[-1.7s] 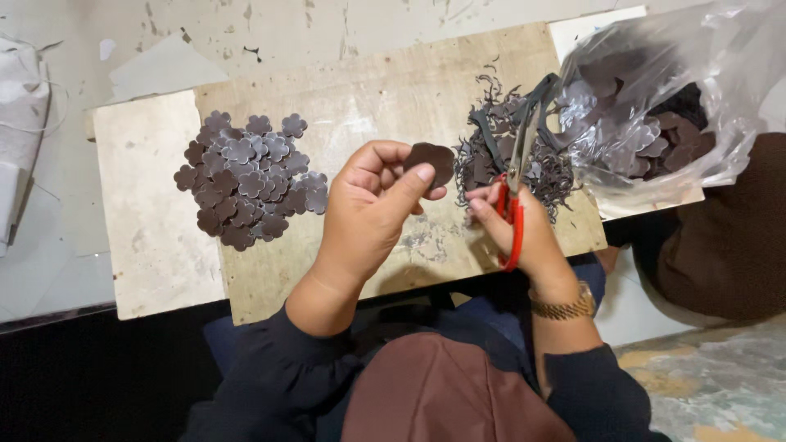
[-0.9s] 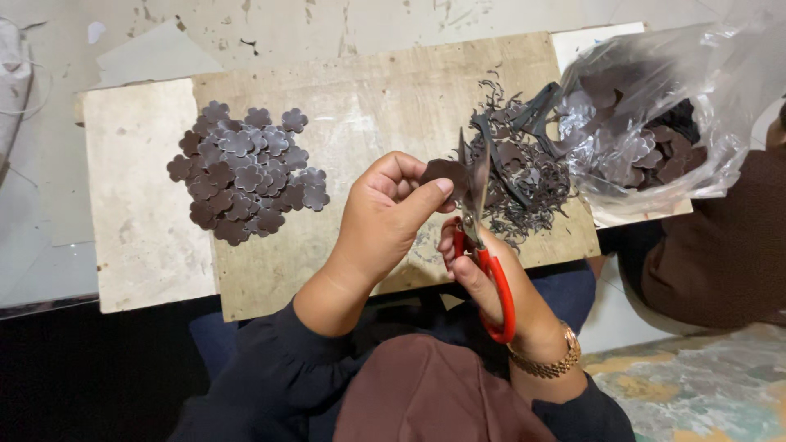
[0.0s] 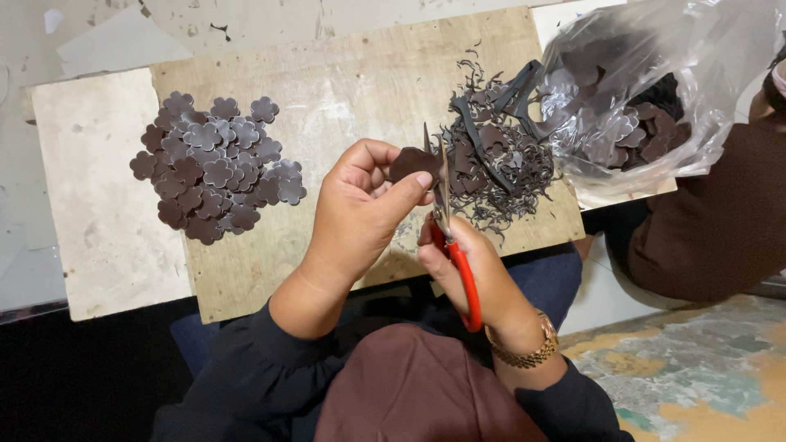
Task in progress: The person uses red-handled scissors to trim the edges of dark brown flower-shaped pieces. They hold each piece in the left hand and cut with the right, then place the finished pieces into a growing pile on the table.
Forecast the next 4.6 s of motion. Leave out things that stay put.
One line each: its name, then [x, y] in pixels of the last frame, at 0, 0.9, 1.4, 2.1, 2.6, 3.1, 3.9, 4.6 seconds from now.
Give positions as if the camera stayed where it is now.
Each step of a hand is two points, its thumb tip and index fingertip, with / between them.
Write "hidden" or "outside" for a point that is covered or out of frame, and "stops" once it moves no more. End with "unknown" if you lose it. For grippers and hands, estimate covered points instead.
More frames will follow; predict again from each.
red-handled scissors: [443, 226] [435, 230] [439, 228] [436, 232] [531, 222] [476, 223] [452, 240] [456, 234]
dark brown flower-shaped piece: [415, 168] [406, 168] [415, 169] [412, 170] [446, 221] [418, 172] [434, 173] [437, 173]
left hand: [421, 177]/[409, 164] [415, 175]/[403, 161] [394, 172]/[408, 156] [416, 182]/[410, 162] [429, 216]/[425, 225] [414, 179]/[420, 171] [429, 182]/[420, 179] [431, 181]/[422, 179]
right hand: [418, 252]/[422, 244] [435, 246]/[416, 256] [442, 247]/[413, 247] [439, 257]/[406, 245] [476, 251]/[476, 243] [434, 241]/[451, 232] [436, 263]/[426, 257] [439, 267]/[430, 249]

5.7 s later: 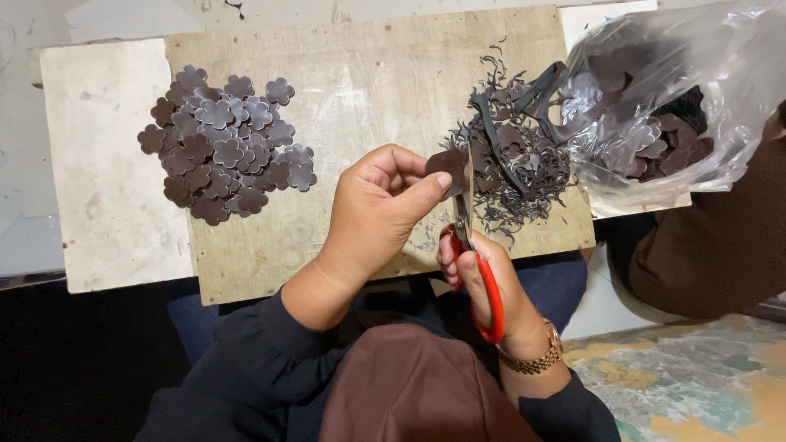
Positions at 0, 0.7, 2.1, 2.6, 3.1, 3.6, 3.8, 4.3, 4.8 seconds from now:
dark brown flower-shaped piece: [447, 172] [453, 174] [452, 189] [458, 191] [454, 191] [451, 191] [455, 190] [466, 191] [459, 192]
left hand: [440, 179]/[435, 175] [447, 182]/[440, 177] [456, 194]/[455, 189] [458, 187]/[457, 189] [456, 190]/[460, 192] [453, 191]/[456, 193] [457, 191]/[460, 193] [464, 188]/[463, 199] [457, 183]/[462, 189]
right hand: [467, 255]/[446, 264] [470, 256]/[449, 260] [479, 262]/[441, 241] [483, 260]/[443, 232] [479, 259]/[441, 240] [477, 263]/[441, 243] [477, 261]/[445, 238] [470, 252]/[441, 254] [469, 254]/[445, 255]

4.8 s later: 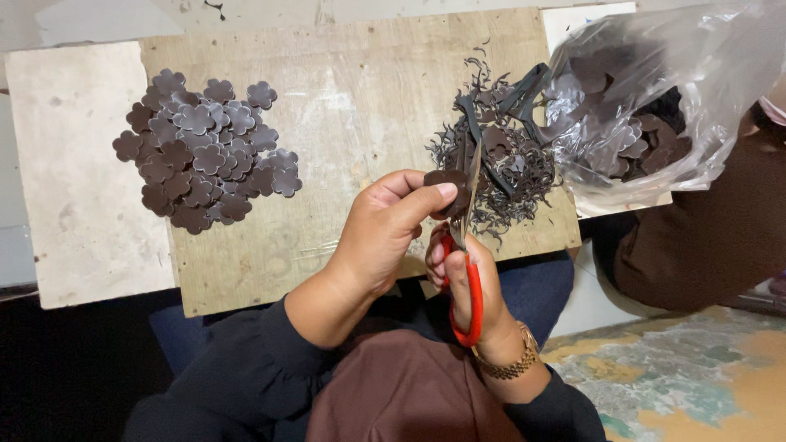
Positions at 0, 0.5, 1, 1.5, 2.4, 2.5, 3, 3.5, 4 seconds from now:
dark brown flower-shaped piece: [447, 194] [436, 185] [426, 188] [422, 190] [433, 184] [432, 184] [429, 185] [424, 187] [430, 190]
left hand: [444, 186]/[450, 191] [437, 181]/[438, 183] [428, 182]/[428, 182] [428, 192]/[435, 187] [439, 195]/[432, 181] [438, 196]/[433, 183] [437, 197]/[431, 181] [430, 198]/[418, 176] [434, 198]/[426, 182]
right hand: [458, 256]/[434, 257] [457, 257]/[440, 262] [450, 261]/[440, 274] [467, 249]/[449, 255] [458, 275]/[430, 264] [457, 274]/[429, 263] [457, 270]/[441, 276] [452, 274]/[442, 276] [458, 279]/[434, 269]

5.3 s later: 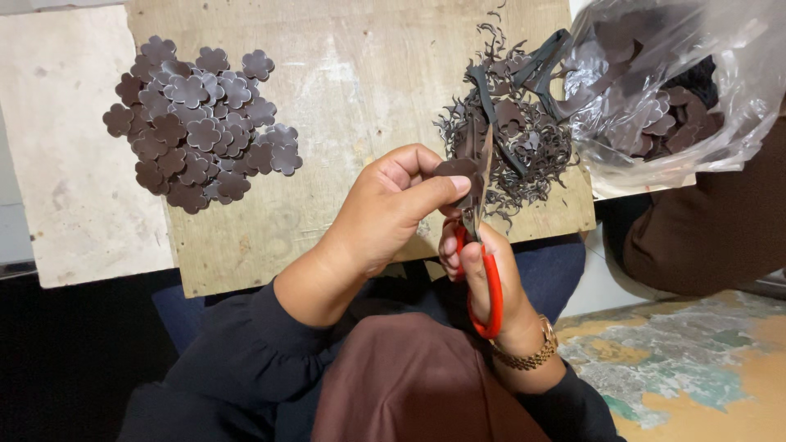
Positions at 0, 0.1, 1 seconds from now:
dark brown flower-shaped piece: [457, 182] [455, 182] [436, 177]
left hand: [458, 182]/[451, 185] [456, 182]/[451, 183] [445, 173]/[447, 176]
right hand: [475, 249]/[441, 228] [471, 245]/[445, 247] [473, 253]/[444, 258]

